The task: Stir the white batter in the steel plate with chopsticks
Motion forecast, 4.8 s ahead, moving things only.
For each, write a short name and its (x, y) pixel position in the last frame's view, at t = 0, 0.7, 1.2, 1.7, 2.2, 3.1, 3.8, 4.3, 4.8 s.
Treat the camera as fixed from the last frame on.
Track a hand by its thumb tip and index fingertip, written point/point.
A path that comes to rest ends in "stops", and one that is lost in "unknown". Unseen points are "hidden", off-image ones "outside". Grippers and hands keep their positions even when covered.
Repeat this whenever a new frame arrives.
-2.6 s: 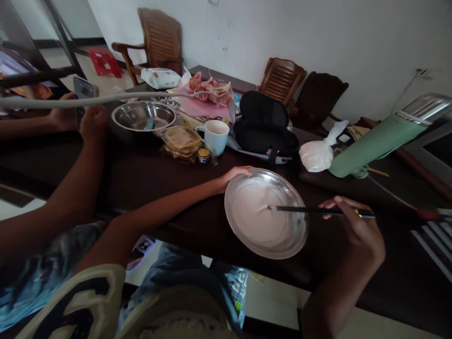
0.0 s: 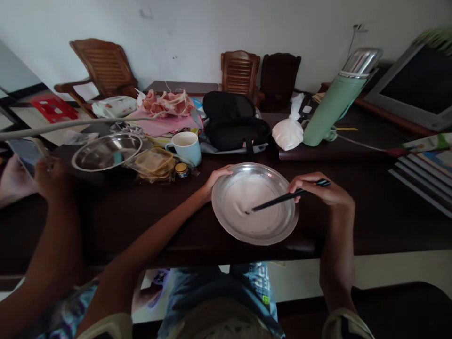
pair of black chopsticks: (288, 197) (292, 191) (301, 191) (294, 185) (298, 200) (288, 198) (298, 191) (286, 193) (297, 185)
right hand: (297, 182)/(293, 192) (298, 179)/(295, 189) (304, 172)/(302, 185) (302, 171)/(299, 182) (299, 178)/(297, 190) (296, 182)/(295, 192) (301, 173)/(296, 186) (294, 187)/(290, 192) (298, 174)/(294, 183)

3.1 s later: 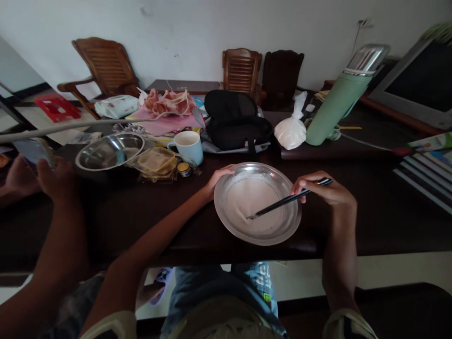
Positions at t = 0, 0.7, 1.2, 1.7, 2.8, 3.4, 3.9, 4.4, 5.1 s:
pair of black chopsticks: (290, 199) (301, 191) (288, 193) (300, 186) (295, 194) (293, 187) (304, 196) (302, 181) (289, 186)
right hand: (298, 182)/(297, 193) (304, 173)/(298, 186) (296, 187)/(292, 192) (300, 174)/(296, 183) (306, 185)/(301, 192) (304, 179)/(302, 188) (307, 172)/(304, 187) (312, 161)/(307, 175) (301, 171)/(297, 182)

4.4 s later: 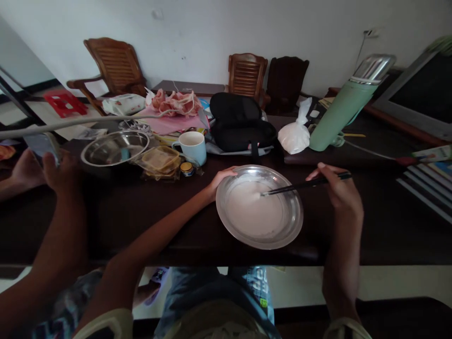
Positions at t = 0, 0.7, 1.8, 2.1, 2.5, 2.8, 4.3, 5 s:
pair of black chopsticks: (306, 185) (292, 189) (300, 184) (298, 186) (291, 196) (287, 199) (288, 195) (303, 191)
right hand: (316, 164)/(311, 178) (305, 175)/(300, 185) (308, 170)/(303, 182) (307, 171)/(303, 183) (301, 179)/(297, 191) (298, 180)/(295, 191) (300, 178)/(297, 189) (304, 173)/(302, 185)

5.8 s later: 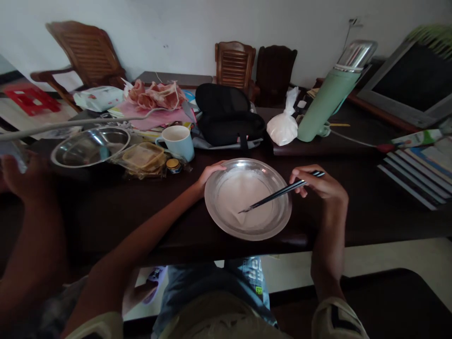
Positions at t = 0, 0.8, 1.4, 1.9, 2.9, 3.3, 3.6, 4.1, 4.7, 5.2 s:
pair of black chopsticks: (282, 192) (281, 185) (282, 191) (278, 187) (282, 177) (286, 186) (291, 179) (291, 181) (283, 177) (294, 179)

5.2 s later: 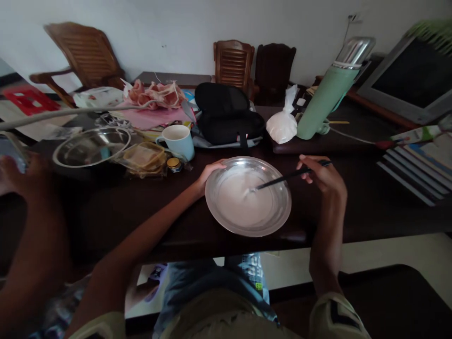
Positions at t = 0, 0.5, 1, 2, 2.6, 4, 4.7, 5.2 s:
pair of black chopsticks: (290, 175) (287, 182) (287, 189) (275, 187) (285, 176) (289, 175) (290, 176) (284, 187)
right hand: (291, 158)/(291, 171) (294, 167)/(289, 180) (290, 180)/(291, 185) (285, 178)/(283, 184) (290, 168)/(290, 174) (295, 165)/(292, 172) (295, 164)/(294, 172) (289, 174)/(287, 182)

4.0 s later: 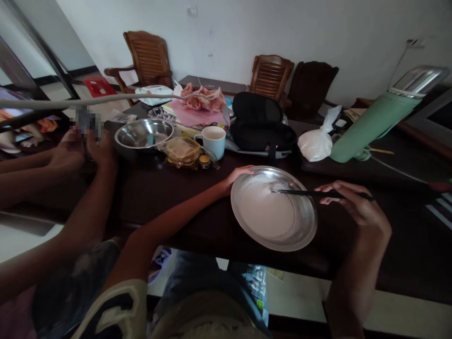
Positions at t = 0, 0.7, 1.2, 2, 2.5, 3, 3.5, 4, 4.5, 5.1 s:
pair of black chopsticks: (321, 194) (323, 195) (313, 206) (328, 201) (318, 199) (318, 205) (322, 198) (317, 208) (325, 200) (318, 210)
right hand: (330, 185)/(325, 192) (331, 184)/(327, 192) (323, 194)/(317, 202) (337, 188)/(333, 197) (330, 188)/(324, 196) (327, 190)/(321, 199) (332, 186)/(325, 194) (325, 193)/(320, 202) (334, 187)/(329, 195) (325, 193)/(320, 203)

